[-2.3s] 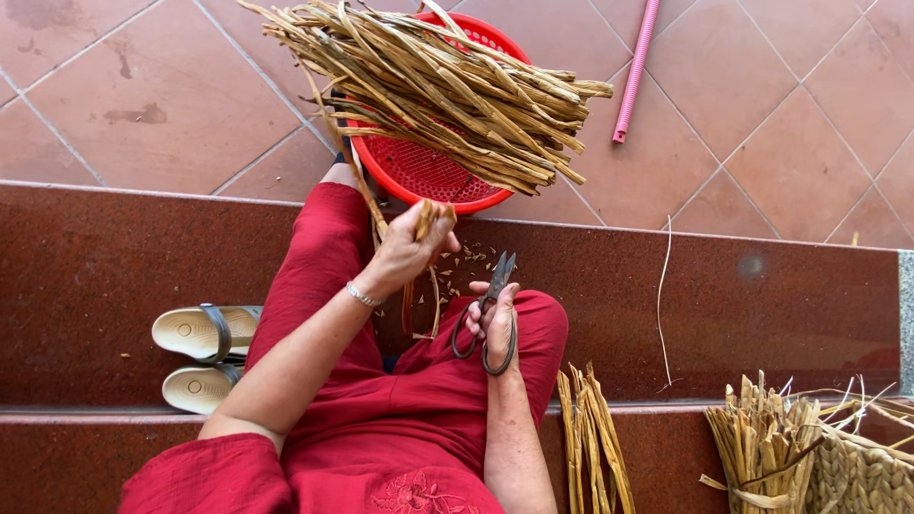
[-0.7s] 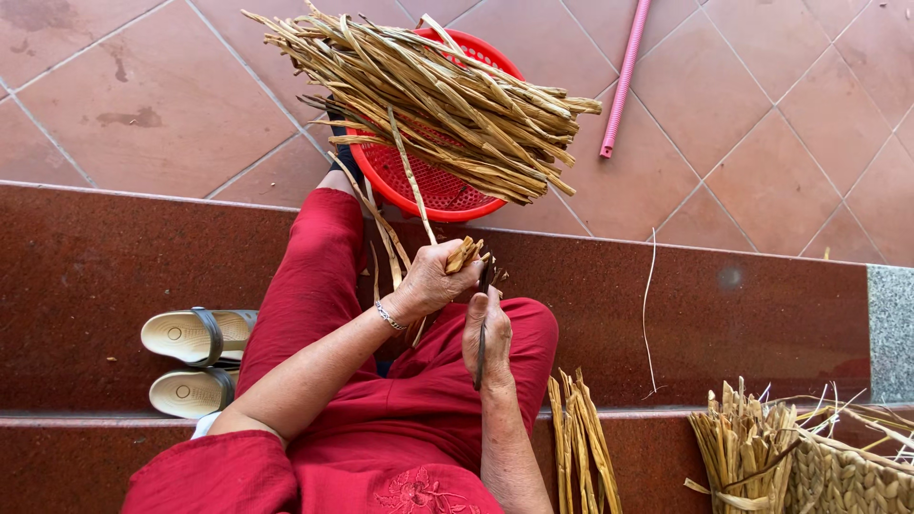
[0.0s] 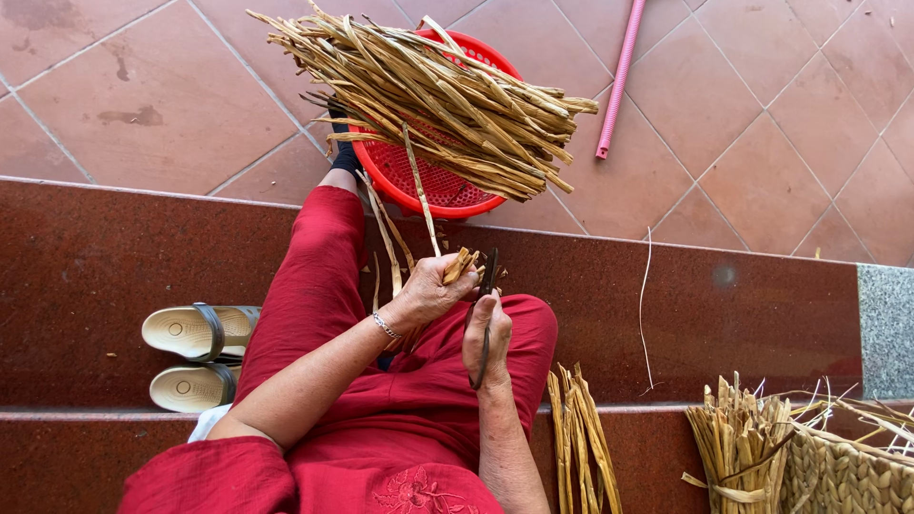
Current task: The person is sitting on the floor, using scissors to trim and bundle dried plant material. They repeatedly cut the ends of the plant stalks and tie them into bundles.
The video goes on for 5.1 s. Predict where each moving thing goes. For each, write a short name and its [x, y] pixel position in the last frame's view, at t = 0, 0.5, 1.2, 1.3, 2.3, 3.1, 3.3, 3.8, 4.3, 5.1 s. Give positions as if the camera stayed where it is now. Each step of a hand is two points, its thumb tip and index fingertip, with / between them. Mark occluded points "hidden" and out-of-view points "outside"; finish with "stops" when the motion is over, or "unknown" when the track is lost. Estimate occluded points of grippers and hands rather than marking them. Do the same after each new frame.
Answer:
black metal scissors: [486, 307] [498, 314] [499, 311] [500, 311] [497, 298] [487, 305] [483, 306] [508, 292] [486, 268] [496, 267]
bundle of dried stalks: [421, 274] [430, 244] [434, 235] [439, 231] [421, 253] [422, 261] [422, 265] [402, 264] [275, 277] [398, 241]
left hand: [476, 273]/[473, 277] [493, 201]/[484, 184] [495, 204]/[500, 206] [497, 201]/[499, 197] [470, 220]/[472, 211] [475, 258]/[477, 257] [475, 258]/[475, 261] [439, 247]/[438, 252] [314, 343]/[266, 304] [451, 288]/[477, 258]
right hand: [493, 301]/[472, 297] [526, 298]/[481, 301] [523, 296]/[481, 300] [523, 296]/[481, 300] [489, 279]/[479, 274] [483, 290]/[468, 275] [480, 291]/[470, 280] [513, 274]/[492, 276] [461, 265]/[480, 249] [479, 266]/[480, 250]

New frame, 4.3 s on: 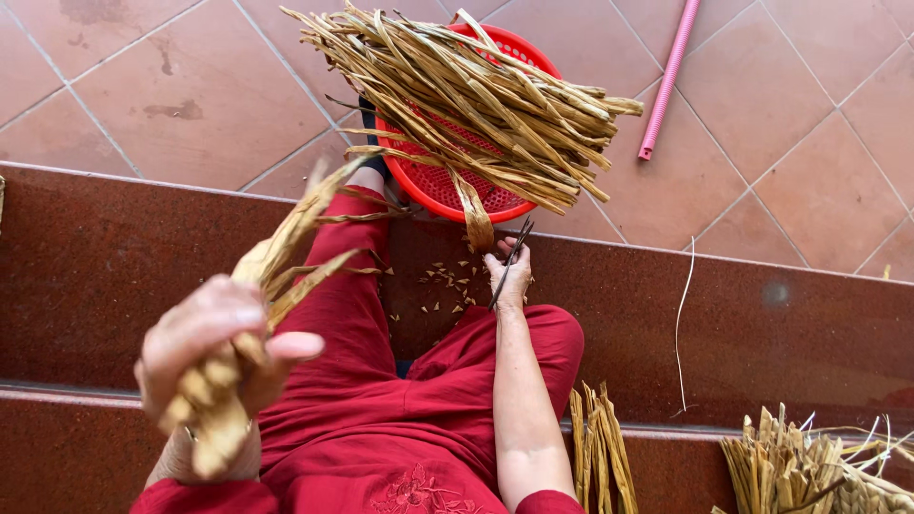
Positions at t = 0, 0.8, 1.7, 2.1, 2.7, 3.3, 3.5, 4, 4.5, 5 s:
black metal scissors: [511, 260] [519, 264] [487, 278] [484, 282] [494, 273] [492, 256] [490, 251] [485, 261] [429, 188] [461, 145]
bundle of dried stalks: [264, 286] [414, 235] [401, 233] [402, 234] [400, 239] [349, 239] [323, 270] [196, 268] [107, 221] [28, 238]
left hand: [303, 357]/[255, 313] [468, 286]/[496, 256] [474, 233]/[476, 226] [475, 233]/[469, 233] [470, 239]/[462, 242] [393, 272]/[387, 255] [346, 309]/[346, 297] [109, 287]/[135, 264] outside/[8, 198] outside
right hand: [486, 256]/[507, 239] [500, 262]/[502, 245] [478, 260]/[475, 252] [476, 263]/[473, 257] [493, 263]/[477, 262] [474, 242]/[470, 244] [473, 237]/[470, 239] [468, 247]/[466, 249] [411, 187]/[428, 170] [438, 135]/[451, 134]

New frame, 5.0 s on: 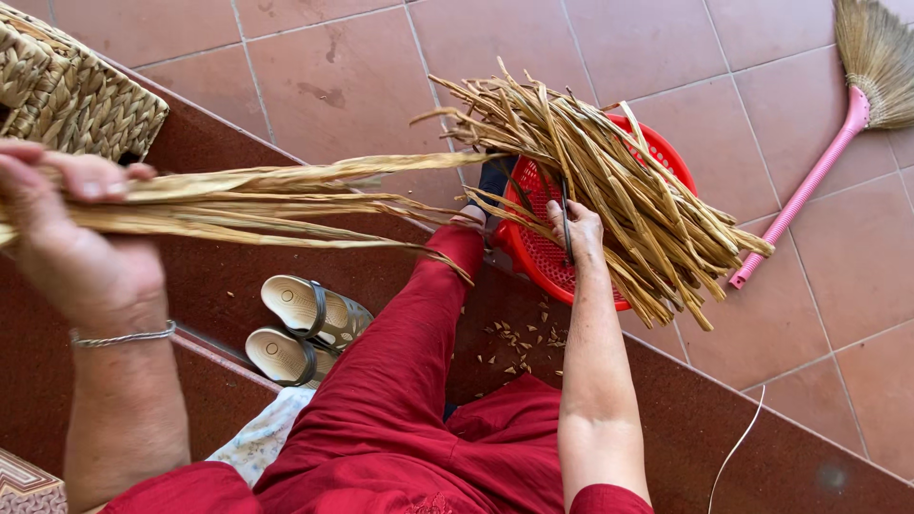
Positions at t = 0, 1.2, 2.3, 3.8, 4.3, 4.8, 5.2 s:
black metal scissors: [566, 217] [495, 303] [514, 342] [582, 395] [709, 496] outside outside
bundle of dried stalks: [200, 203] [120, 217] [116, 246] [467, 338] [573, 359] outside outside
left hand: [12, 186]/[57, 191] outside outside [543, 430]/[575, 317] [472, 320]/[487, 307] [500, 332]/[530, 288] [498, 326]/[517, 297]
right hand: [549, 202]/[559, 202] [514, 292]/[471, 276] [554, 328]/[495, 313] [542, 386]/[568, 356] [728, 465]/[745, 452] outside unknown

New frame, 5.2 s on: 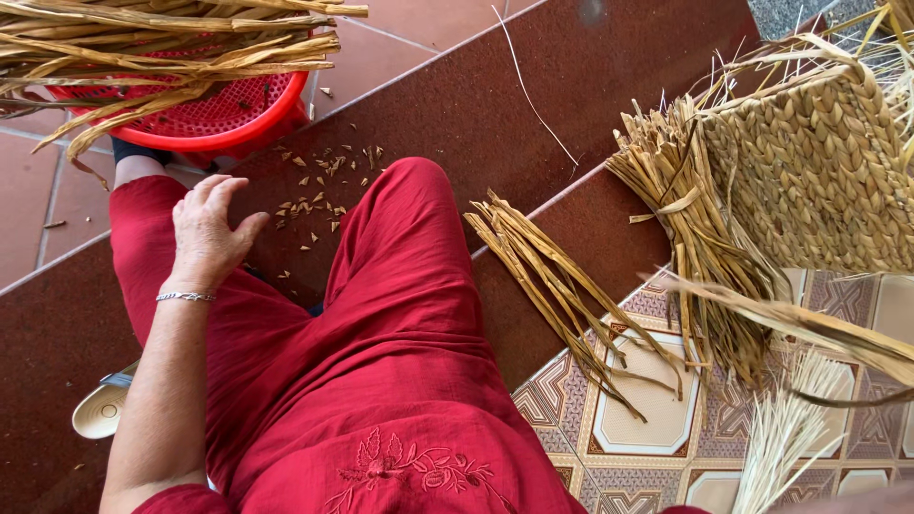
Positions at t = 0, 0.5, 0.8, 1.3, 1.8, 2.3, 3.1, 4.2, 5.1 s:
black metal scissors: [515, 217] [539, 235] [526, 237] [558, 266] [408, 209] [408, 207] [402, 224] [267, 277] [296, 299]
bundle of dried stalks: [662, 270] [595, 297] [537, 277] stops
red plastic basket: [179, 57] [179, 57] [179, 57] [179, 57] [176, 55] [167, 66] [190, 74] stops
few dried stalks: hidden hidden hidden hidden hidden hidden outside [225, 328] [210, 361]
left hand: [263, 219]/[241, 181] [244, 188]/[225, 159] [228, 148]/[208, 118] [238, 130]/[195, 85] [291, 192]/[272, 181] [264, 140]/[254, 146] outside [222, 243]/[227, 219] [229, 270]/[230, 256]

